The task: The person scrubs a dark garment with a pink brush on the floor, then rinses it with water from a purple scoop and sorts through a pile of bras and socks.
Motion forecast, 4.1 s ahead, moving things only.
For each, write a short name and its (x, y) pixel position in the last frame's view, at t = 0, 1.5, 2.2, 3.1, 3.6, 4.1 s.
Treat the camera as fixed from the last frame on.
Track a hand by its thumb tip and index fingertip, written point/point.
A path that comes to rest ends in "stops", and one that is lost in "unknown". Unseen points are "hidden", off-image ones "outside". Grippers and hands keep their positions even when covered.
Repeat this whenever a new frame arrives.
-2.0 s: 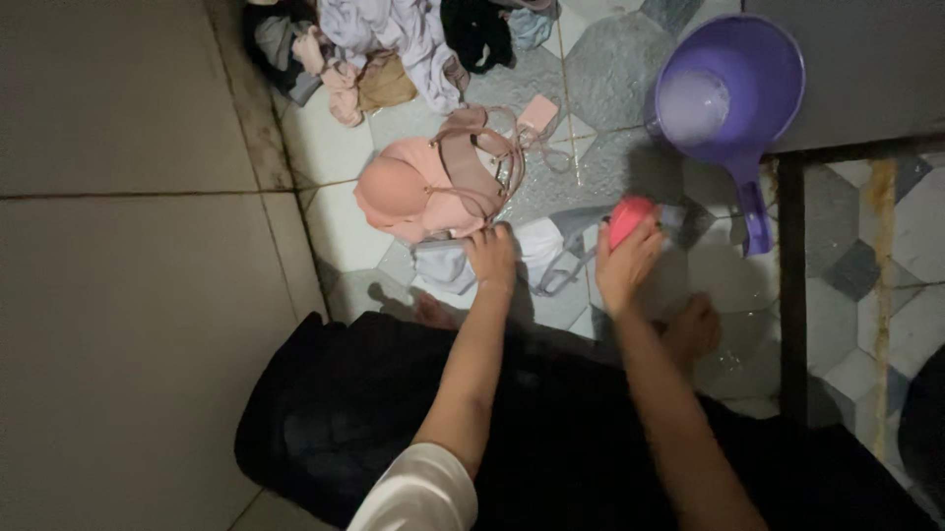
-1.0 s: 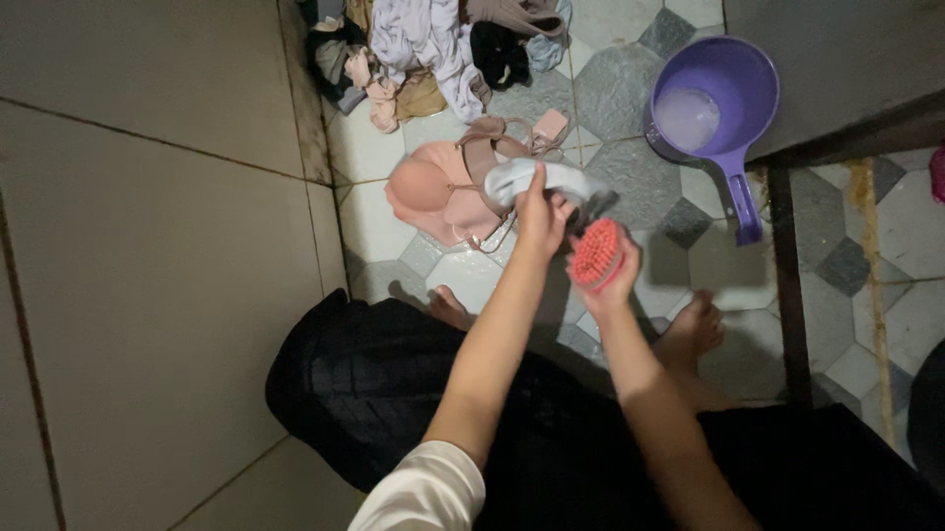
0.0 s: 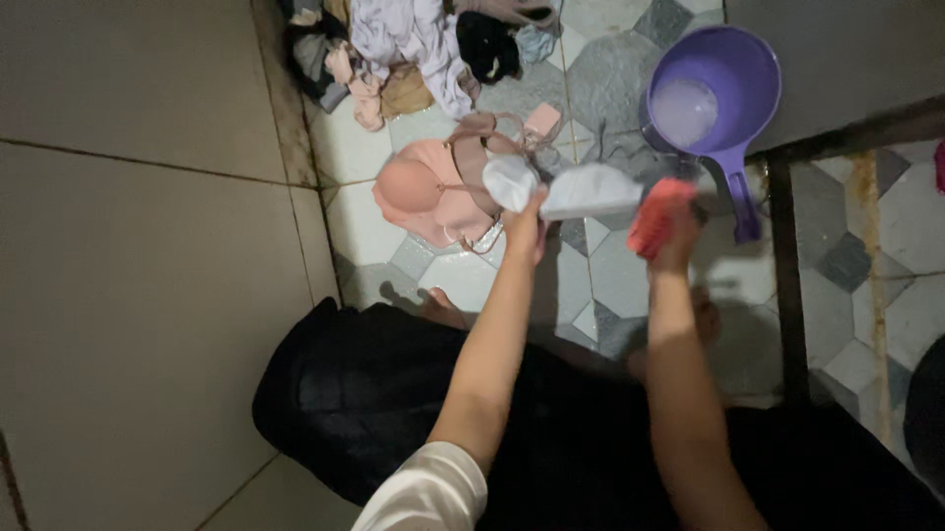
pink scrub brush: (660, 215) (612, 213) (626, 191) (619, 204) (653, 192) (642, 188)
gray bra with white lining: (569, 192) (566, 207) (567, 217) (569, 224) stops
left hand: (545, 194)/(534, 186) (564, 171)/(561, 170) (544, 236)/(533, 203) (543, 232)/(525, 220) (538, 229)/(527, 217) (551, 233)/(528, 215)
right hand: (683, 198)/(667, 185) (600, 216)/(630, 191) (587, 207)/(599, 185) (590, 218)/(608, 185) (630, 197)/(654, 187) (621, 189)/(649, 185)

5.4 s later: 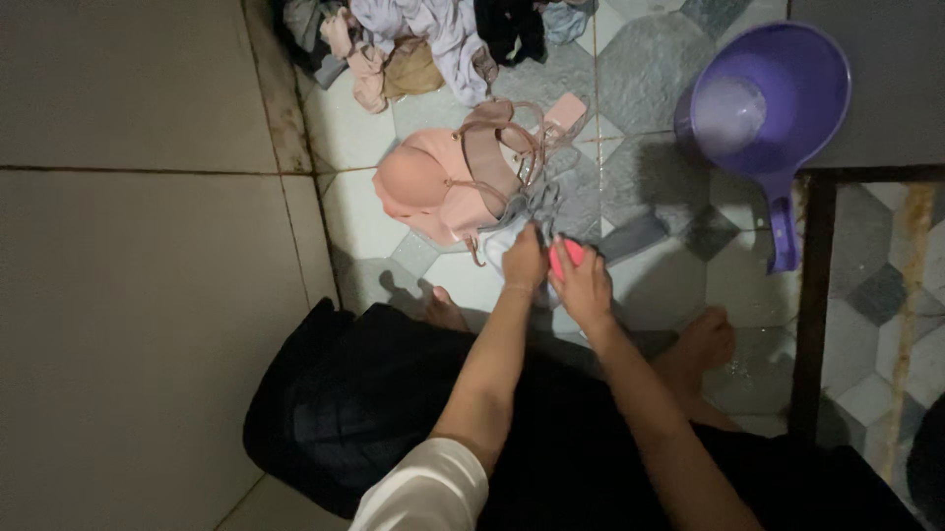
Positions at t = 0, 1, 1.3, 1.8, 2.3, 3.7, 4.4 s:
pink scrub brush: (565, 258) (567, 240) (554, 246) (548, 262) (595, 240) (565, 266) (689, 226)
left hand: (544, 245)/(535, 228) (524, 244)/(523, 248) (526, 245)/(523, 245) (530, 252)/(522, 245) (524, 244)/(519, 239) (536, 257)/(535, 254) (534, 259)/(531, 256)
right hand: (555, 278)/(561, 240) (556, 253)/(581, 218) (548, 276)/(542, 243) (543, 284)/(540, 246) (570, 265)/(579, 234) (562, 283)/(566, 251) (637, 247)/(663, 224)

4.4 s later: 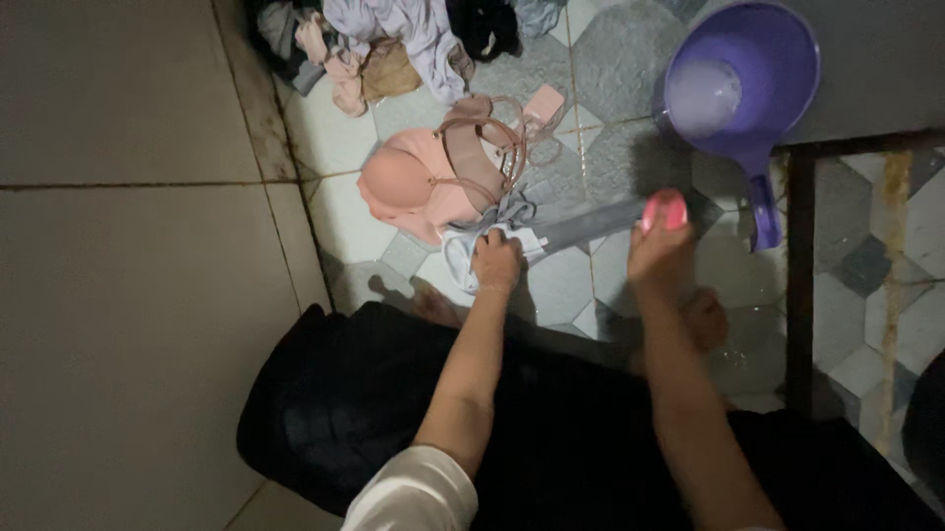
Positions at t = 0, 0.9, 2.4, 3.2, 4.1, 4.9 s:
pink scrub brush: (666, 212) (679, 257) (679, 257) (659, 245) (675, 302) (613, 219)
gray bra with white lining: (532, 240) (547, 238) (522, 195) (550, 190) (554, 221) (548, 209)
left hand: (519, 253)/(516, 250) (549, 239)/(540, 211) (400, 150)/(433, 151) (512, 223)/(519, 223) (517, 239)/(510, 226) (540, 227)/(521, 188)
right hand: (617, 236)/(641, 211) (528, 301)/(565, 265) (644, 256)/(658, 227) (635, 274)/(664, 230) (646, 328)/(713, 293) (584, 231)/(630, 197)

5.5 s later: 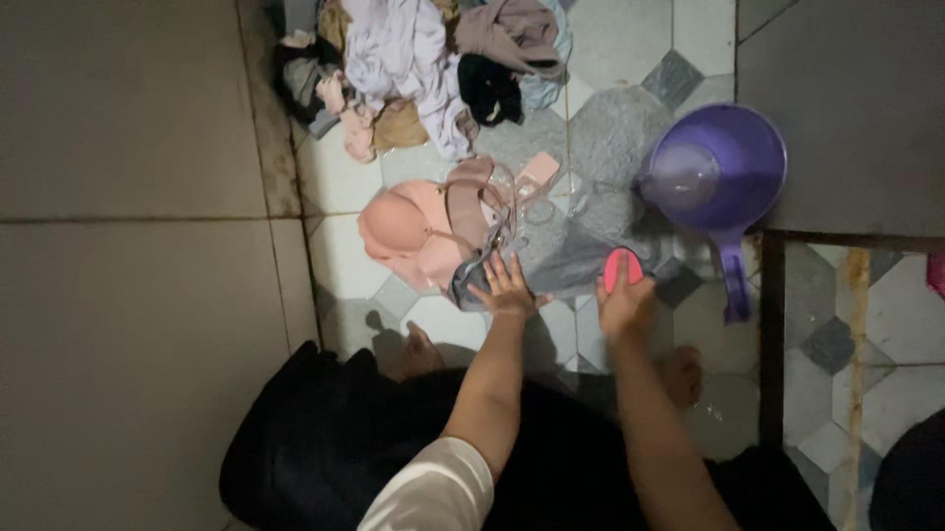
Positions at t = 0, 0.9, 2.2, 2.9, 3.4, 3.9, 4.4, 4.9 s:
pink scrub brush: (622, 270) (561, 242) (540, 274) (616, 204) (585, 210) (543, 237) (599, 239) (590, 228)
gray bra with white lining: (549, 267) (536, 255) (543, 243) (539, 247) (539, 249) (526, 245) (532, 244) (498, 254)
left hand: (555, 296)/(510, 249) (550, 314)/(510, 244) (548, 308)/(507, 241) (550, 309)/(507, 243) (546, 303)/(503, 238) (545, 306)/(505, 239) (552, 293)/(504, 243) (493, 254)/(449, 251)
right hand: (594, 279)/(618, 246) (549, 268)/(553, 233) (541, 267)/(535, 249) (594, 214)/(620, 201) (569, 233)/(579, 200) (529, 241)/(531, 231) (580, 238)/(609, 220) (559, 246)/(576, 224)

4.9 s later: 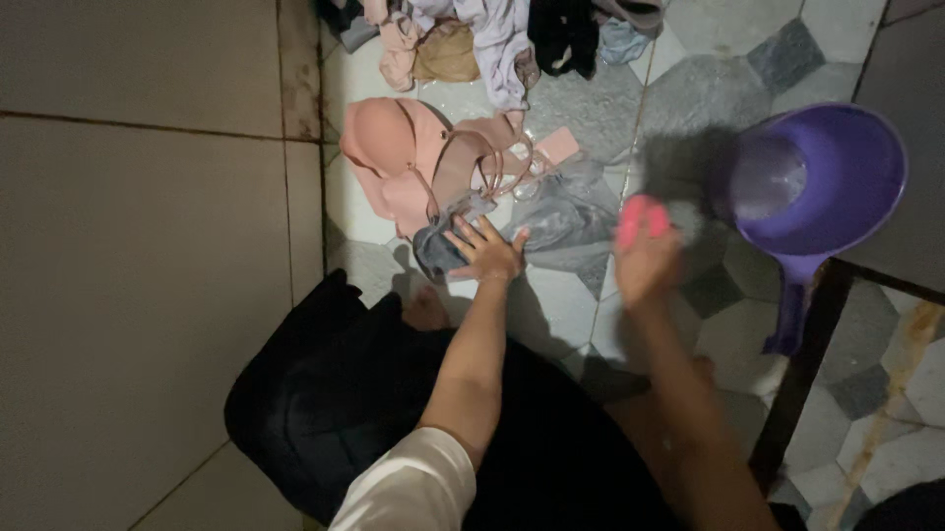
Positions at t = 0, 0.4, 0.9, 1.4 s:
pink scrub brush: (642, 223) (569, 243) (646, 229) (645, 218)
left hand: (526, 228)/(479, 215) (527, 232)/(480, 220) (527, 210)/(525, 206) (553, 239)/(554, 207)
right hand: (602, 235)/(627, 214) (546, 269)/(552, 237) (619, 240)/(656, 212) (609, 235)/(633, 202)

